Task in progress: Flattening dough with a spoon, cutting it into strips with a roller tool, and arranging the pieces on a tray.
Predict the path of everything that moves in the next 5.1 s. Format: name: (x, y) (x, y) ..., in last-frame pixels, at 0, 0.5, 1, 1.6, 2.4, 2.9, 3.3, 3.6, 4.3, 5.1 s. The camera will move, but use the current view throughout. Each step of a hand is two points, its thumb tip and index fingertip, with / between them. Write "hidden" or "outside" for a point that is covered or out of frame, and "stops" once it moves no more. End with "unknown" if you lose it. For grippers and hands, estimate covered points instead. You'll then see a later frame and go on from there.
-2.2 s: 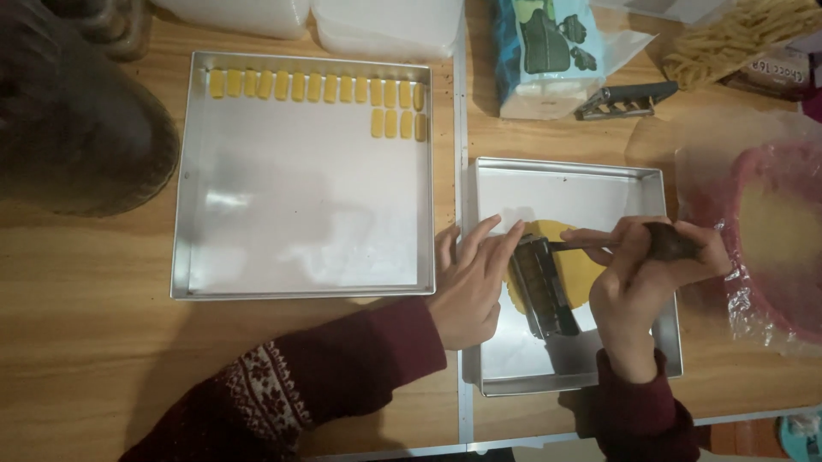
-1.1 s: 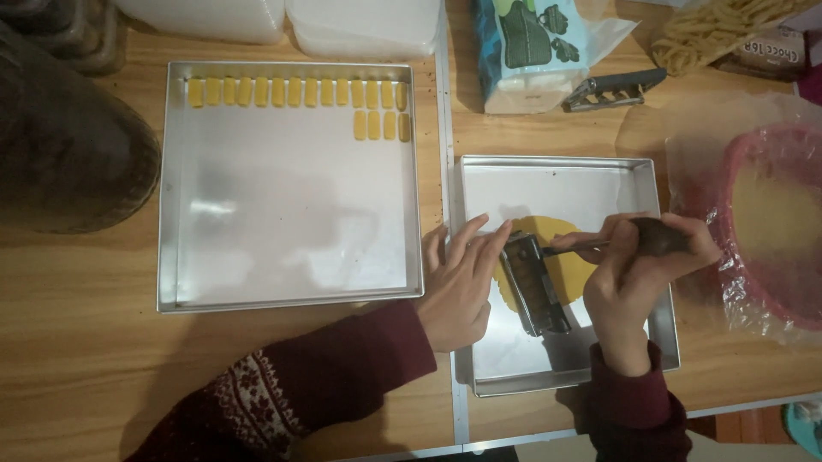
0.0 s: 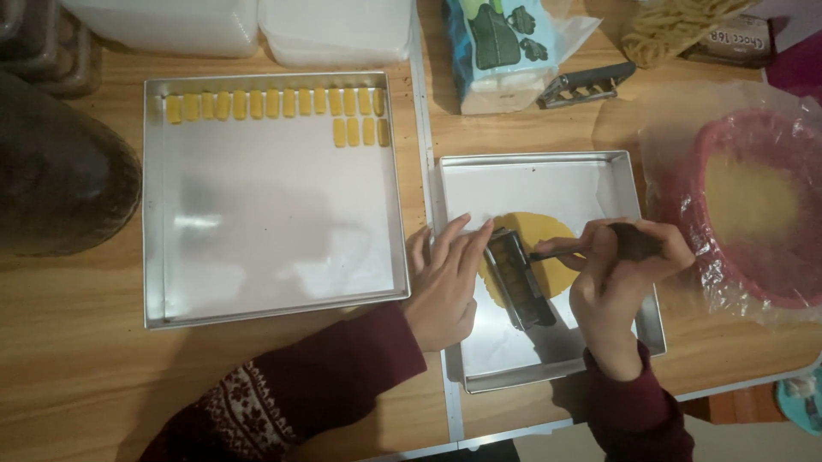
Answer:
metal spoon: (595, 248) (590, 249) (597, 251) (600, 253) (617, 270) (604, 279) (598, 279) (605, 281) (611, 286) (612, 298)
right hand: (598, 233)/(628, 234) (600, 240)/(624, 236) (602, 239)/(633, 237) (610, 240)/(635, 232) (627, 263)/(667, 250) (618, 264)/(646, 267) (608, 259)/(640, 269) (606, 264)/(643, 272) (632, 274)/(659, 276) (620, 286)/(655, 297)

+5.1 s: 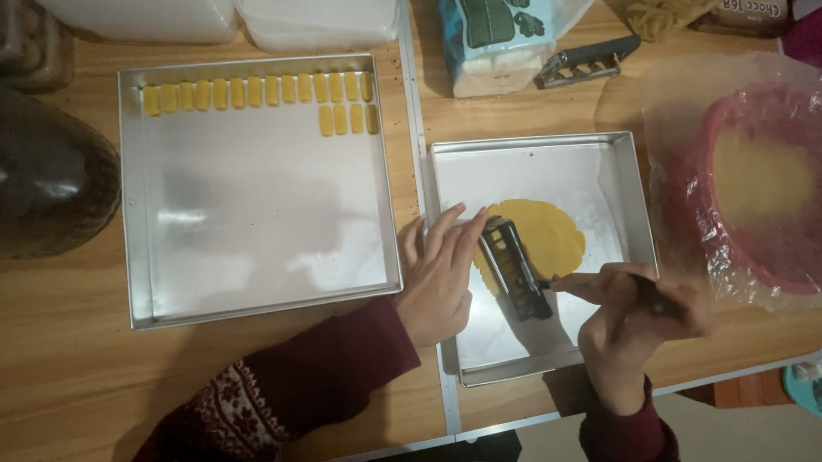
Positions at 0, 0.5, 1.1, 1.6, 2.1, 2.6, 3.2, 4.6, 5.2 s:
metal spoon: (611, 291) (628, 299) (625, 306) (626, 302) (627, 302) (633, 305) (650, 304) (600, 286) (588, 282)
left hand: (456, 287)/(484, 213) (458, 287)/(485, 214) (459, 288)/(488, 214) (458, 287)/(487, 213) (460, 290)/(492, 213) (462, 295)/(501, 215) (477, 290)/(497, 212) (465, 287)/(491, 212) (464, 285)/(488, 214)
right hand: (620, 278)/(657, 291) (630, 284)/(687, 289) (625, 296)/(669, 308) (630, 285)/(651, 302) (641, 302)/(682, 319) (620, 315)/(684, 301) (625, 326)/(670, 302) (617, 272)/(640, 285) (603, 268)/(624, 277)

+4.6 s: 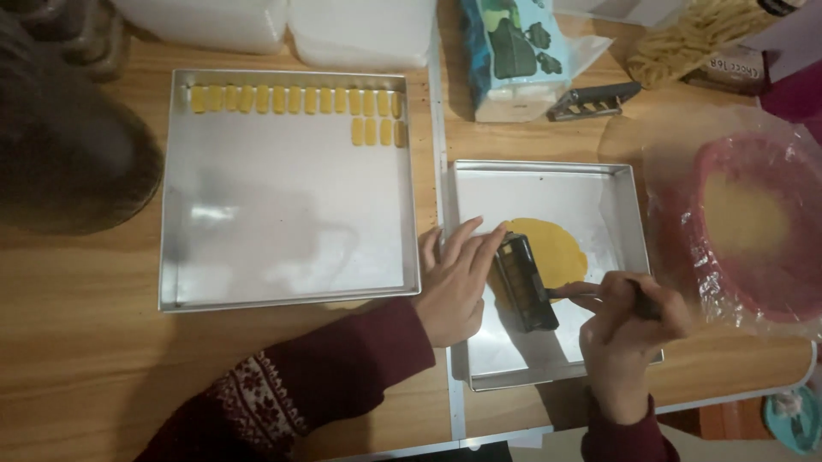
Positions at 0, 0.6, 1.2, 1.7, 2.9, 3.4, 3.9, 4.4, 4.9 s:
metal spoon: (604, 296) (593, 291) (589, 283) (588, 277) (577, 249) (575, 232) (563, 234) (581, 244) (596, 270)
right hand: (619, 285)/(641, 294) (606, 279)/(627, 285) (608, 269)/(625, 276) (605, 261)/(623, 266) (596, 229)/(607, 233) (587, 212)/(600, 215) (588, 217)/(598, 206) (596, 229)/(606, 217) (617, 258)/(628, 250)

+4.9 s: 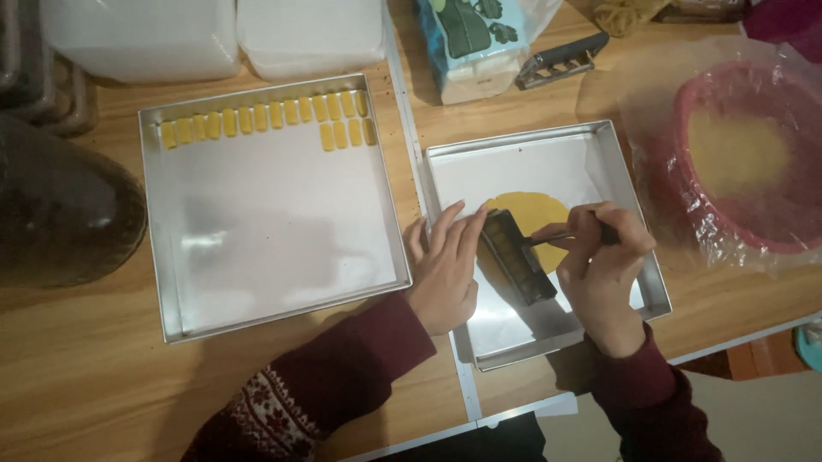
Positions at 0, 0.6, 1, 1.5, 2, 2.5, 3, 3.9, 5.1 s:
metal spoon: (574, 235) (590, 255) (598, 268) (605, 271) (608, 273) (601, 265) (598, 263) (595, 252) (611, 250)
right hand: (594, 219)/(601, 210) (596, 241)/(617, 242) (611, 254)/(636, 265) (624, 265)/(648, 272) (617, 263)/(646, 266) (608, 253)/(638, 257) (605, 260)/(627, 254) (604, 236)/(629, 238) (607, 234)/(661, 246)

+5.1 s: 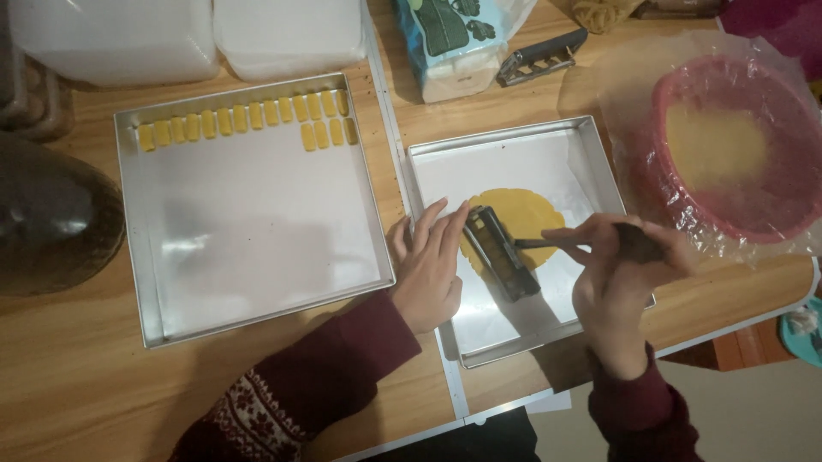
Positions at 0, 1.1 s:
metal spoon: (587, 243) (558, 215)
right hand: (584, 228)/(633, 238) (561, 203)/(585, 201)

